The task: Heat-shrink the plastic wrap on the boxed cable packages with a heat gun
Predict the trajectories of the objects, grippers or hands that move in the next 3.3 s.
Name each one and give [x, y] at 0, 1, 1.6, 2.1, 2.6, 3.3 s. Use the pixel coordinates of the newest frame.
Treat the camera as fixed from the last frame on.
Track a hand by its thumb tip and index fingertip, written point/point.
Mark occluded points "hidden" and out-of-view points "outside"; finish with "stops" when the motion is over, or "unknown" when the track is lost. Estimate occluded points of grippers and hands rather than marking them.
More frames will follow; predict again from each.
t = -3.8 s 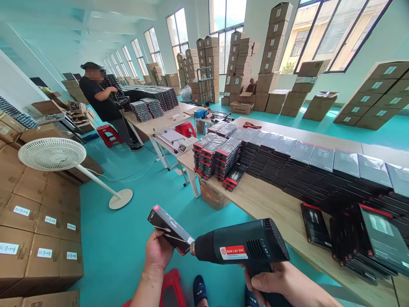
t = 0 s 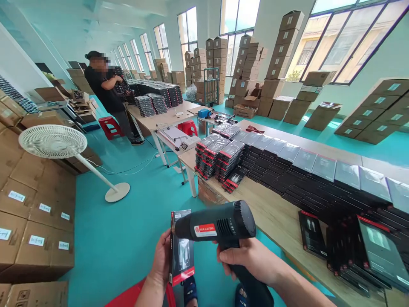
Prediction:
black heat gun: [220, 225] [220, 257] [220, 244] [239, 233] [242, 238] [217, 231]
black and red boxed cable package: [182, 248] [167, 239] [164, 238] [165, 236] [164, 231] [169, 236]
left hand: [178, 229]/[186, 230] [157, 227]/[168, 222] [149, 239]/[158, 227] [159, 232]/[164, 222] [157, 231]/[160, 218] [176, 240]/[175, 230]
right hand: [226, 255]/[224, 251] [233, 294]/[234, 291] [221, 282]/[223, 285] [244, 260]/[234, 256] [249, 276]/[242, 274] [222, 261]/[225, 258]

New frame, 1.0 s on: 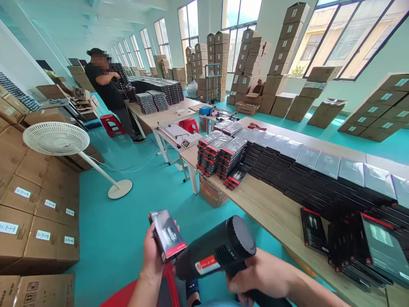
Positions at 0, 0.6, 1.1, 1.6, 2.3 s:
black heat gun: [220, 251] [220, 238] [239, 228] [242, 232] [217, 226]
black and red boxed cable package: [167, 235] [164, 233] [164, 231] [164, 226] [169, 231]
left hand: [157, 223]/[168, 218] [149, 235]/[158, 223] [159, 228]/[164, 218] [157, 227]/[160, 214] [176, 236]/[175, 226]
right hand: [233, 287]/[234, 284] [222, 275]/[224, 278] [244, 254]/[234, 250] [249, 269]/[242, 268] [222, 255]/[225, 252]

